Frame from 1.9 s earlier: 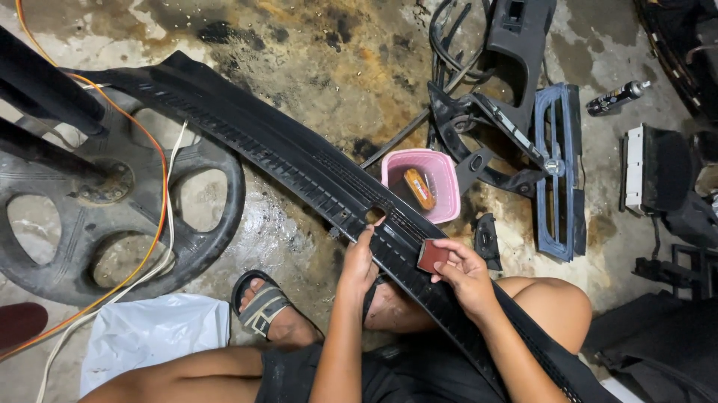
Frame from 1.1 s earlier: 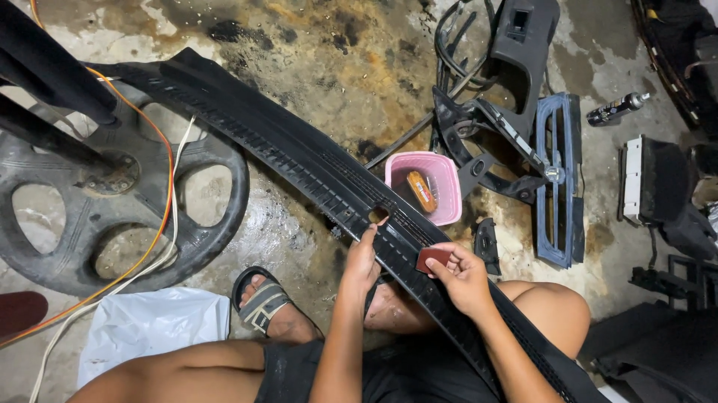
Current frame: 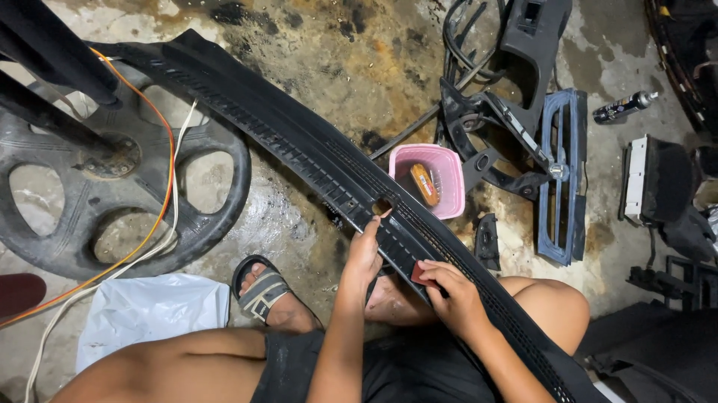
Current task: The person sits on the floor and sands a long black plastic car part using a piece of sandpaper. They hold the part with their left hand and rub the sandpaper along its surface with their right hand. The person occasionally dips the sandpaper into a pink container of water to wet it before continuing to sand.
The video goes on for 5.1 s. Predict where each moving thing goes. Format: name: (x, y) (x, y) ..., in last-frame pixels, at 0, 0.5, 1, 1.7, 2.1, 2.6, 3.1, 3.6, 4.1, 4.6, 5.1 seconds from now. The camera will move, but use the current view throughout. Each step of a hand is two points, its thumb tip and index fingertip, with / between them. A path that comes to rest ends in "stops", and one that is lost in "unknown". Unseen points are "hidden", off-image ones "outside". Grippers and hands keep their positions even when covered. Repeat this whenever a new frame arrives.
small reddish-brown sandpaper piece: (423, 274) (412, 270) (408, 270) (403, 272) (414, 258) (411, 260) (419, 249) (430, 240) (434, 236) (405, 258) (407, 263)
right hand: (426, 283)/(422, 279) (418, 278)/(410, 274) (413, 275)/(409, 274) (413, 279)/(405, 278) (422, 263)/(416, 259) (418, 265)/(414, 263) (423, 254)/(419, 250) (427, 237)/(429, 228) (433, 234)/(435, 225) (410, 266)/(404, 263) (414, 268)/(406, 265)

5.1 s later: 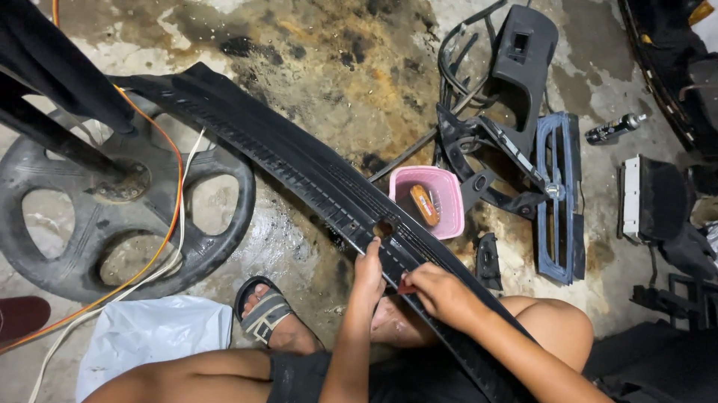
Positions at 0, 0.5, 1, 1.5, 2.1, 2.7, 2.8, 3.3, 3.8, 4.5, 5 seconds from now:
small reddish-brown sandpaper piece: (407, 284) (408, 276) (404, 280) (438, 255) (441, 265) (412, 278) (412, 277) (410, 280) (445, 258) (442, 259) (415, 281)
right hand: (415, 289)/(407, 286) (416, 280)/(408, 279) (413, 285)/(404, 283) (434, 257)/(434, 248) (430, 267)/(431, 256) (423, 284)/(405, 274) (423, 285)/(408, 275) (418, 288)/(405, 279) (437, 261)/(438, 246) (431, 264)/(432, 251) (424, 284)/(411, 283)

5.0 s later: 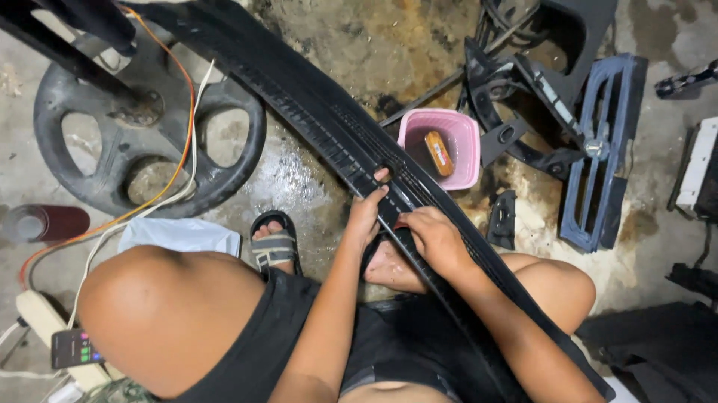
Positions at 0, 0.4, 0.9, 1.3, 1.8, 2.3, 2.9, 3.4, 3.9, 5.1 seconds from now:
small reddish-brown sandpaper piece: (403, 223) (398, 223) (419, 199) (394, 213) (391, 219) (393, 218) (396, 217) (388, 210) (388, 210) hidden
left hand: (387, 183)/(384, 172) (386, 182)/(385, 174) (390, 183)/(390, 171) (384, 180)/(382, 177) (384, 180)/(385, 180) (360, 173)/(385, 170) (361, 177)/(381, 170) (349, 171)/(382, 166) (346, 167)/(381, 165) (346, 177)/(385, 170)
right hand: (411, 226)/(399, 224) (409, 231)/(395, 228) (415, 203)/(410, 194) (402, 221)/(392, 219) (397, 220)/(392, 223) (400, 220)/(392, 223) (406, 225)/(397, 218) (397, 216)/(386, 210) (398, 215)/(390, 214) (388, 207)/(379, 205)

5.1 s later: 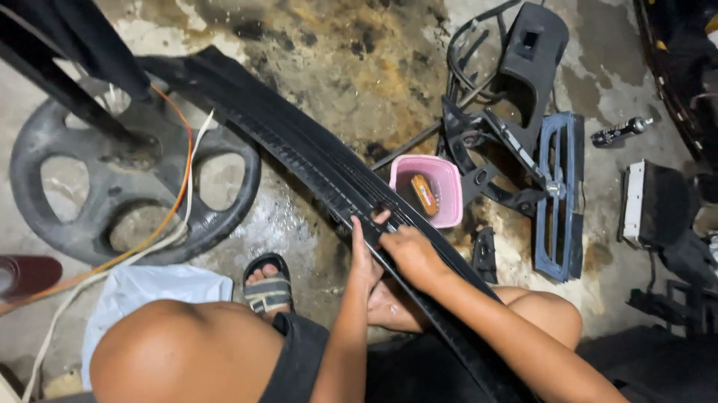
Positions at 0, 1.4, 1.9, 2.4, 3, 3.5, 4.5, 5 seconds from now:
small reddish-brown sandpaper piece: hidden (429, 207) (414, 206) (391, 229) (372, 234) (374, 236) hidden hidden
left hand: (350, 216)/(385, 210) (363, 217)/(381, 215) (367, 210)/(384, 212) (357, 208)/(384, 213) (342, 221)/(379, 213) stops
right hand: (391, 245)/(382, 243) (427, 212)/(424, 198) (412, 209)/(406, 205) (398, 234)/(384, 231) (380, 239)/(368, 236) (384, 244)/(370, 238) (368, 245)/(358, 250) (383, 245)/(373, 243)

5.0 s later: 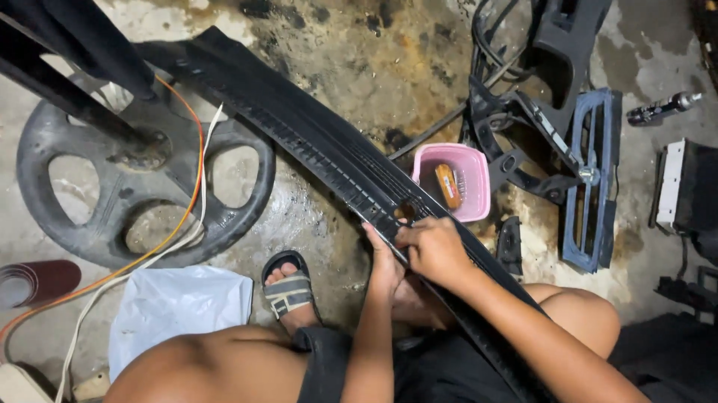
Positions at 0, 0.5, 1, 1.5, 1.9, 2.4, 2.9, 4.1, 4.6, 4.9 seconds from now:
small reddish-brown sandpaper piece: hidden hidden hidden hidden (417, 229) hidden hidden hidden (409, 243) (448, 242)
right hand: (412, 248)/(402, 245) (415, 242)/(403, 240) (411, 243)/(401, 243) (403, 254)/(392, 251) (432, 238)/(415, 231) (417, 262)/(396, 254) (413, 262)/(399, 255) (416, 243)/(408, 250) (420, 247)/(405, 246) (449, 243)/(441, 227)

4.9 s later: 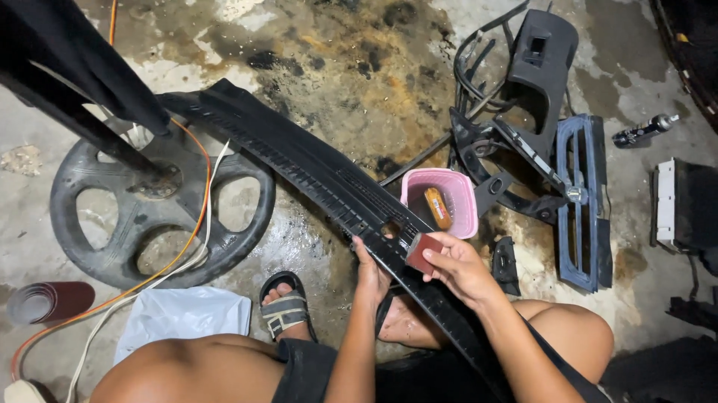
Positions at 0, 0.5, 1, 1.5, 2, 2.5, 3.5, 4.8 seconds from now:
small reddish-brown sandpaper piece: (424, 253) (425, 259) (406, 252) (389, 261) hidden hidden (396, 250) (428, 216)
left hand: (352, 234)/(393, 231) (352, 234)/(393, 231) (355, 236)/(392, 233) (356, 235)/(393, 234) (358, 236)/(394, 234) (356, 234)/(393, 232) (356, 235)/(392, 233) (378, 226)/(375, 221)
right hand: (424, 253)/(418, 239) (422, 258)/(422, 248) (406, 258)/(396, 253) (406, 263)/(388, 264) (400, 263)/(383, 266) (397, 267)/(384, 271) (394, 253)/(385, 253) (428, 219)/(422, 211)

